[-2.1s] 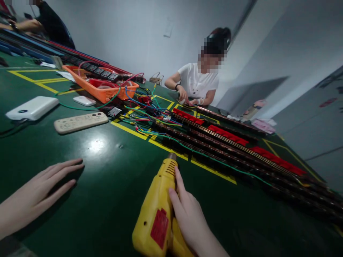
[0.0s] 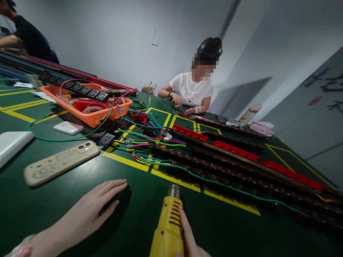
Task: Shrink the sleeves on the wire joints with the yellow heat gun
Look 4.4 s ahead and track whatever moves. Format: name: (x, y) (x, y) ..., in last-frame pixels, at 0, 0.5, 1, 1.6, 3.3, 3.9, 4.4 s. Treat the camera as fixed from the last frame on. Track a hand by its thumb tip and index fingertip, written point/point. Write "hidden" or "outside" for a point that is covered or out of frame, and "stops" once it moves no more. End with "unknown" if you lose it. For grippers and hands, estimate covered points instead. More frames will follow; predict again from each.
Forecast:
yellow heat gun: (168, 232) hidden hidden outside stops
long black and copper strip with coloured wires: hidden (234, 170) (239, 173) (259, 189) (276, 233) (280, 235) (266, 222)
left hand: (118, 199)/(130, 183) (167, 154)/(172, 149) (171, 149)/(171, 145) (193, 166)/(183, 158) (171, 194)/(171, 181) (169, 172)/(172, 165) (167, 173)/(167, 165)

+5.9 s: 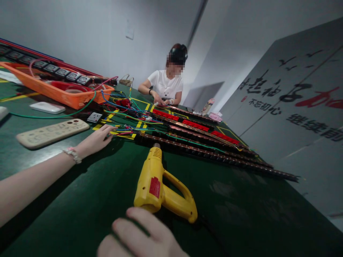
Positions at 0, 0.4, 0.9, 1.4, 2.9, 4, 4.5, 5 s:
yellow heat gun: (153, 183) (153, 184) (152, 186) (134, 185) (120, 178) hidden (135, 170) (124, 171)
long black and copper strip with coloured wires: (209, 155) (204, 152) (194, 149) (193, 156) (189, 154) (193, 153) stops
left hand: (113, 136)/(118, 129) (116, 134)/(121, 134) (115, 134)/(122, 134) (116, 141)/(120, 141) (115, 133)/(115, 138) (116, 131)/(112, 139) (118, 131)/(114, 139) (119, 131)/(117, 138)

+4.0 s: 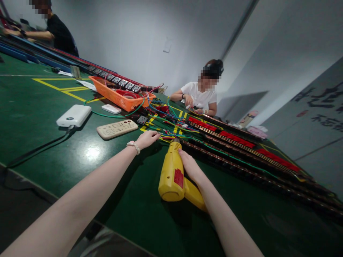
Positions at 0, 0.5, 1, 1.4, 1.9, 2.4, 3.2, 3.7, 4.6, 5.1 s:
yellow heat gun: hidden (173, 175) (164, 174) (162, 174) (177, 174) (172, 172) (169, 172) (178, 173) (163, 172) (176, 171)

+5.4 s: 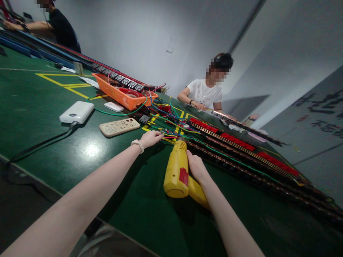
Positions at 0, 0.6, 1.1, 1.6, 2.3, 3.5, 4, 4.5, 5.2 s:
yellow heat gun: (178, 172) (167, 171) (161, 170) (175, 168) (175, 167) (160, 173) (167, 169) (174, 171) (164, 170)
right hand: (186, 150)/(184, 163) (175, 146)/(173, 158) (171, 147)/(169, 158) (186, 147)/(182, 160) (187, 147)/(182, 156) (172, 148)/(169, 158) (180, 150)/(176, 158) (186, 153)/(181, 160) (174, 147)/(169, 154)

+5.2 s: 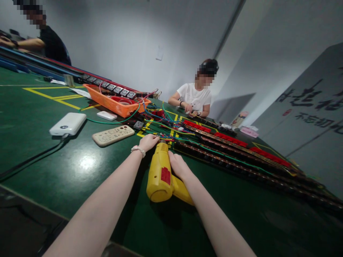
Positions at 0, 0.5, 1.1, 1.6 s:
yellow heat gun: (161, 174) (160, 174) (172, 173) (173, 173)
right hand: (169, 151)/(166, 158) (169, 151)/(166, 160) (178, 150)/(175, 162) (180, 151)/(177, 158)

